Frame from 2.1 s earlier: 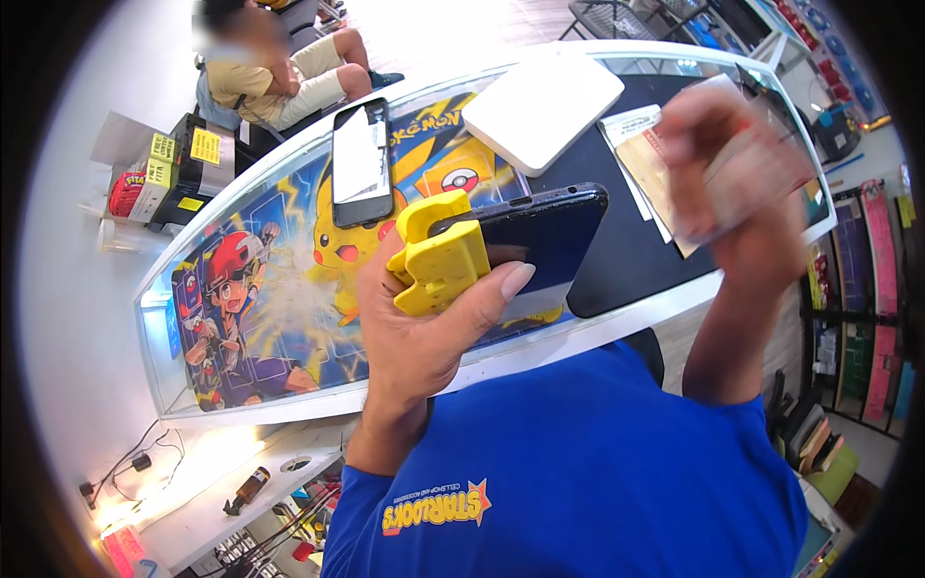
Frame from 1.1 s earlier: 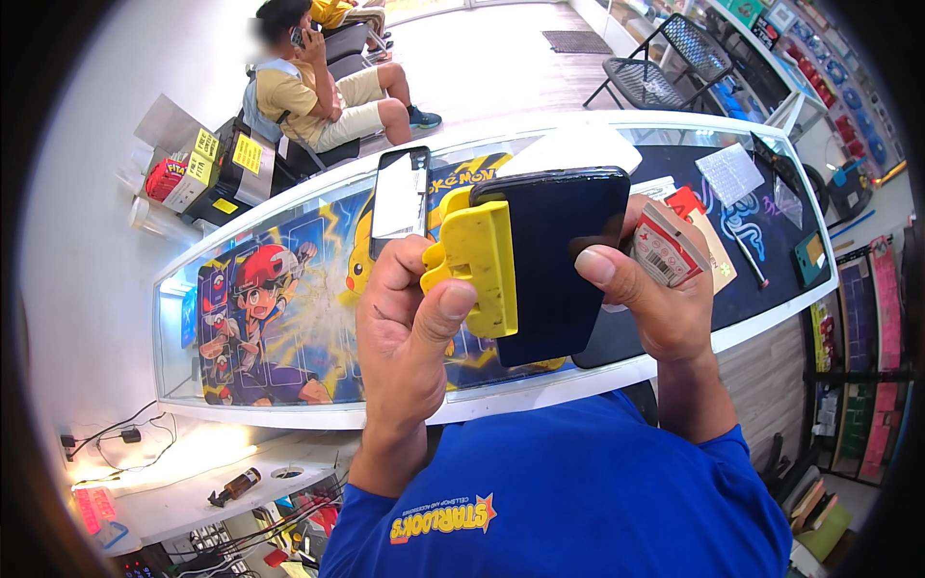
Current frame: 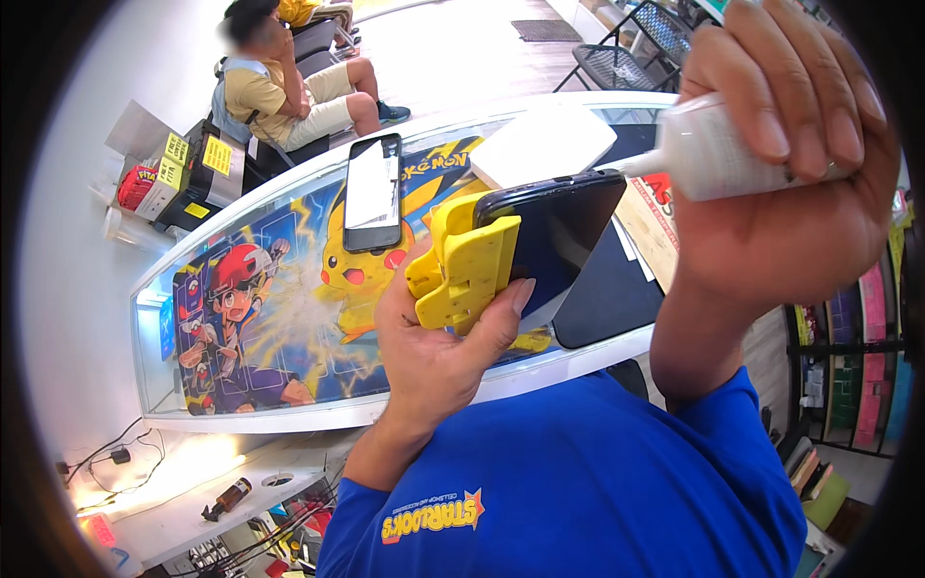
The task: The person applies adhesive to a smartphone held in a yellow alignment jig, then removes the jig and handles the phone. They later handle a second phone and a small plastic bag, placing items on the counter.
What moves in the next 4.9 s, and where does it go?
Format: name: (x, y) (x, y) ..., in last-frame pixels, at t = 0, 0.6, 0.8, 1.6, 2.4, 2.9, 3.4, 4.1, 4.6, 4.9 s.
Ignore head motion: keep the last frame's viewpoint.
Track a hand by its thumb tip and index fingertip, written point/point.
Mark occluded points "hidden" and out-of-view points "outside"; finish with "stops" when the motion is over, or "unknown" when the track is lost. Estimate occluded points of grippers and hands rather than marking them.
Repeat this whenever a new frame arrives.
black smartphone: (549, 238) (552, 258) (555, 259) (565, 253) (558, 251) (557, 253) (553, 252) (548, 260) stops
yellow plastic clamp: (465, 267) (474, 263) (476, 262) (478, 261) (472, 258) (472, 257) (468, 257) (465, 245) stops
white glue tube: (744, 144) (683, 173) (686, 174) (711, 174) (705, 162) (698, 163) (683, 149) (685, 140) (662, 137) (649, 115)
left hand: (525, 300)/(488, 246) (531, 298)/(496, 247) (534, 297)/(498, 247) (536, 303)/(502, 248) (534, 297)/(499, 255) (535, 299)/(500, 256) (533, 296)/(501, 260) (530, 295)/(505, 264) unknown

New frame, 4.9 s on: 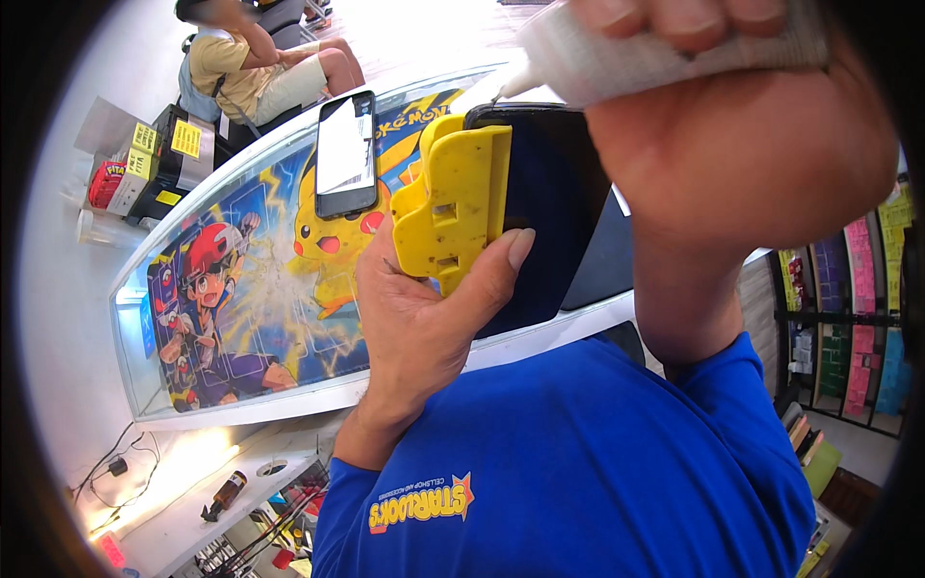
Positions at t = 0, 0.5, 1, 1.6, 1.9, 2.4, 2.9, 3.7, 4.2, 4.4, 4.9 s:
black smartphone: (542, 210) (494, 222) (478, 219) (395, 279) (312, 318) (250, 394) (289, 498) (375, 522) (319, 501) (298, 487) (341, 492)
yellow plastic clamp: (451, 199) (393, 181) (379, 202) (314, 293) (251, 342) (209, 422) (267, 527) (355, 537) (298, 517) (274, 501) (332, 517)
white glue tube: (665, 51) (827, 165) (773, 151) (609, 188) (524, 240) (505, 236) (579, 159) (587, 175) (593, 186) stops
left hand: (525, 248)/(494, 219) (447, 208)/(438, 178) (445, 223)/(423, 191) (373, 309)/(339, 266) (281, 348)/(254, 307) (221, 421)/(210, 385) (277, 522)/(258, 500) (363, 531)/(353, 523) (309, 514)/(292, 497) (287, 499)/(267, 478) (338, 507)/(328, 502)
right hand: (821, 53)/(816, 79) (852, 162)/(843, 160) (806, 180)/(774, 143) (638, 198)/(606, 170) (536, 272)/(511, 204) (490, 256)/(502, 211) (577, 162)/(605, 133) (392, 455)/(403, 451) (507, 327)/(477, 303) (706, 302)/(672, 322) (400, 398)/(415, 402)

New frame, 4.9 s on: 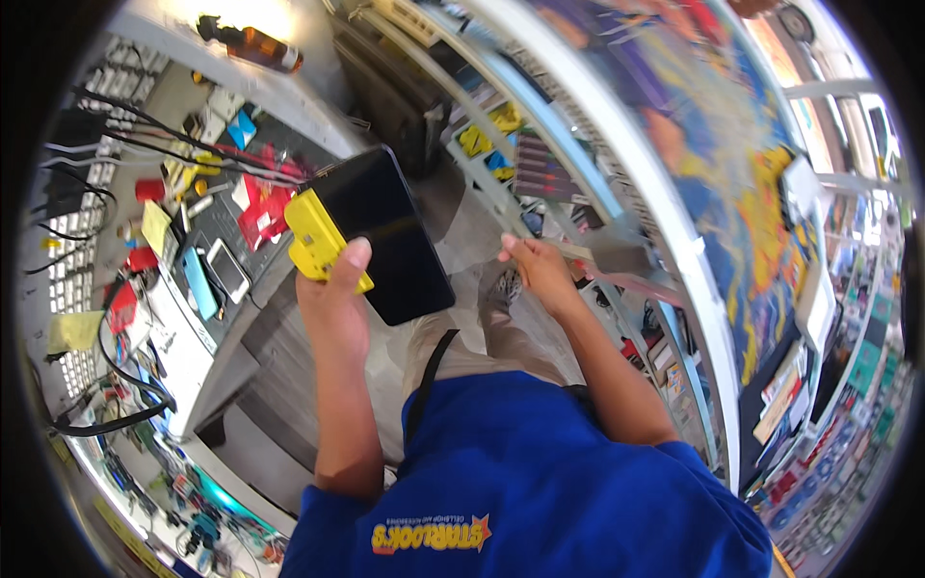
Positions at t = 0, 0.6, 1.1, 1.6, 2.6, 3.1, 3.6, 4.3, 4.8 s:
black smartphone: (383, 236) (396, 321) (385, 262) (376, 227) (409, 266) (414, 272) (418, 277) (415, 256) (379, 270)
yellow plastic clamp: (321, 240) (363, 327) (345, 260) (307, 201) (310, 234) (319, 249) (319, 254) (311, 227) (333, 264)
yellow plastic clamp: hidden (485, 135) (456, 233) (499, 220) (509, 249) (514, 267) (523, 277) (521, 263) (406, 242)
left hand: (359, 244)/(337, 220) (387, 323)/(377, 323) (373, 272)/(366, 263) (352, 235)/(342, 197) (375, 289)/(358, 234) (386, 305)/(361, 238) (389, 312)/(365, 233) (388, 291)/(361, 222) (364, 276)/(349, 247)
right hand: (508, 242)/(502, 258) (493, 132)/(505, 128) (469, 226)/(461, 220) (520, 233)/(525, 191) (540, 283)/(538, 241) (549, 309)/(552, 253) (556, 319)/(559, 263) (555, 317)/(546, 219) (477, 217)/(472, 224)

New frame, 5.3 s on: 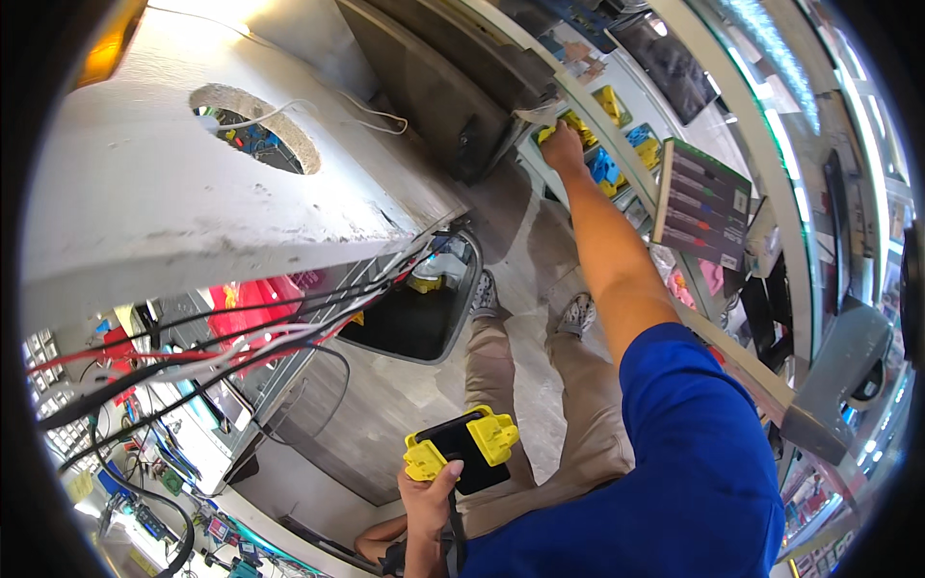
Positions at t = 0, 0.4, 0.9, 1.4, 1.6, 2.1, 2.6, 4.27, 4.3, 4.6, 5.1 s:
black smartphone: (465, 451) (470, 447) (468, 445) outside hidden hidden hidden outside outside outside hidden
yellow plastic clamp: (423, 460) (431, 453) (412, 437) outside hidden hidden hidden outside outside outside hidden
yellow plastic clamp: (493, 433) (508, 430) (518, 416) hidden hidden hidden hidden hidden hidden hidden hidden
yellow plastic clamp: (561, 130) (559, 133) (561, 170) (646, 495) (701, 567) outside outside outside outside outside hidden
left hand: (458, 460)/(442, 448) (466, 460)/(455, 443) (458, 455)/(444, 423) outside unknown
right hand: (546, 137)/(555, 125) (549, 135)/(567, 122) (551, 181)/(558, 172) (668, 496)/(656, 439) (710, 577)/(724, 531) outside outside outside outside outside unknown

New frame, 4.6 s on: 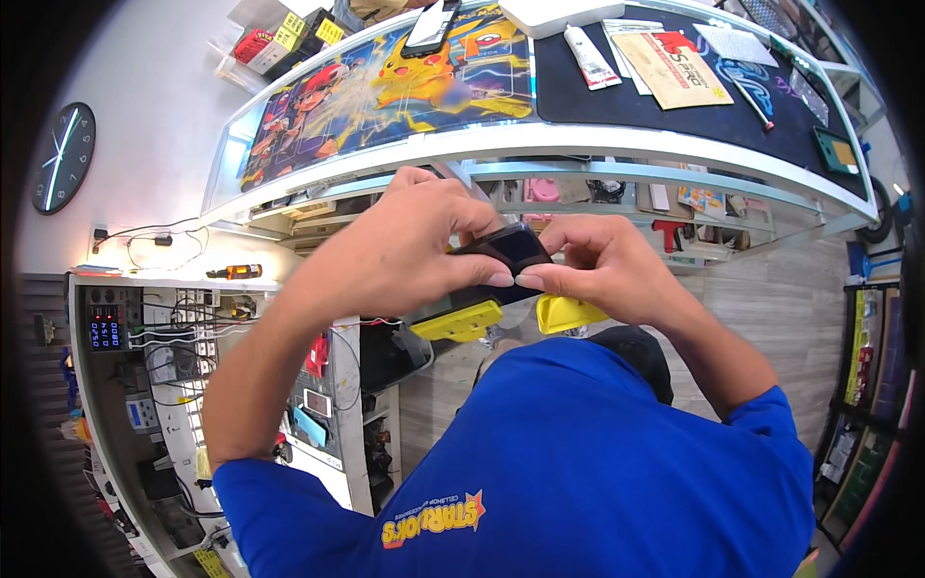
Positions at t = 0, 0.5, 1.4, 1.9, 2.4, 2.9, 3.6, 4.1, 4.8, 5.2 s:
black smartphone: (491, 267) (460, 251) (291, 120) (304, 104) (292, 96) (282, 87) (282, 89) (278, 98) (263, 100) (268, 96)
yellow plastic clamp: (458, 322) (457, 211) (306, 127) (323, 109) (309, 101) (296, 97) (292, 105) (284, 112) (269, 114) (276, 112)
yellow plastic clamp: hidden hidden (280, 154) (295, 138) (281, 131) (269, 122) (267, 114) (258, 115) (250, 130) (253, 138)
yellow plastic clamp: (569, 312) (544, 262) (370, 133) (377, 37) (299, 27) (290, 43) (257, 61) (236, 73) (235, 71) (246, 63)
left hand: (496, 288)/(479, 253) (446, 265)/(440, 236) (286, 116)/(291, 109) (297, 99)/(300, 91) (286, 92)/(289, 84) (281, 90)/(282, 84) (284, 93)/(280, 83) (273, 93)/(276, 83) (259, 87)/(266, 73) (259, 85)/(270, 74)
right hand: (532, 286)/(541, 276) (519, 265)/(485, 218) (360, 108)/(365, 123) (349, 20)/(381, 30) (301, 25)/(310, 13) (297, 37)/(297, 27) (261, 40)/(258, 33) (234, 63)/(241, 57) (231, 64)/(242, 49) (237, 63)/(256, 42)

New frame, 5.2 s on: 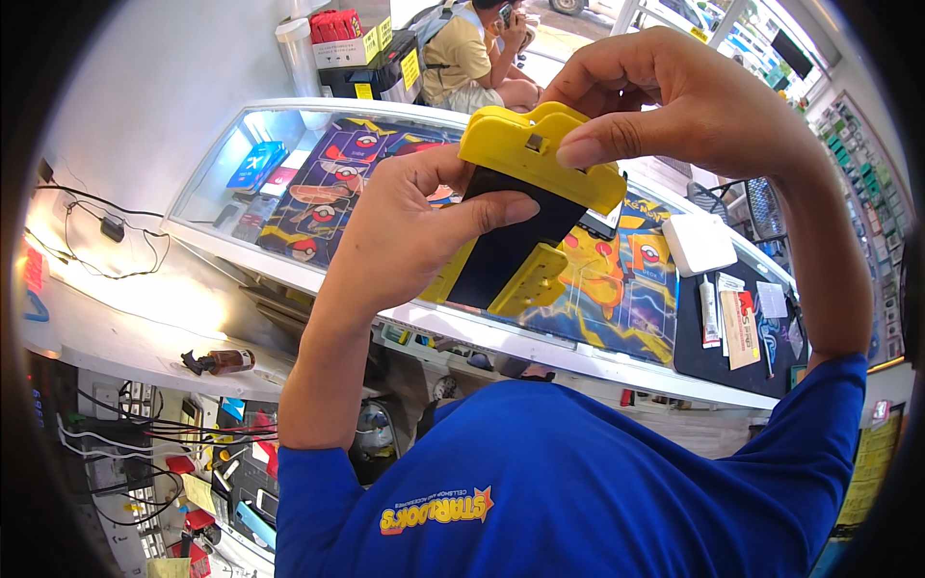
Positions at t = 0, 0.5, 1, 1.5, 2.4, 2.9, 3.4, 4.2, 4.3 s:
black smartphone: (517, 231) (366, 229) (306, 409) (370, 446) (723, 462) (800, 444) (841, 385) (853, 264) (851, 247)
yellow plastic clamp: (530, 280) (419, 245) (342, 397) (409, 438) (719, 479) (796, 458) (840, 396) (852, 270) (850, 254)
yellow plastic clamp: (445, 275) (336, 276) (316, 447) (388, 483) (715, 464) (795, 443) (835, 386) (851, 266) (848, 250)
yellow plastic clamp: (542, 155) (335, 147) (264, 378) (324, 429) (742, 432) (815, 425) (850, 370) (862, 249) (858, 234)
left hand: (527, 209)/(526, 187) (338, 195)/(338, 174) (283, 406)/(275, 395) (343, 451)/(332, 436) (735, 451)/(738, 427) (810, 435)/(807, 428) (847, 378)/(844, 373) (860, 257)/(857, 252) (857, 241)/(854, 236)
right hand: (570, 166)/(555, 123) (663, 167)/(644, 161) (633, 255)/(609, 259) (569, 370)/(555, 367) (761, 524)/(763, 489) (799, 500)/(797, 479) (806, 484)/(798, 488) (843, 349)/(838, 357) (841, 346)/(836, 350)

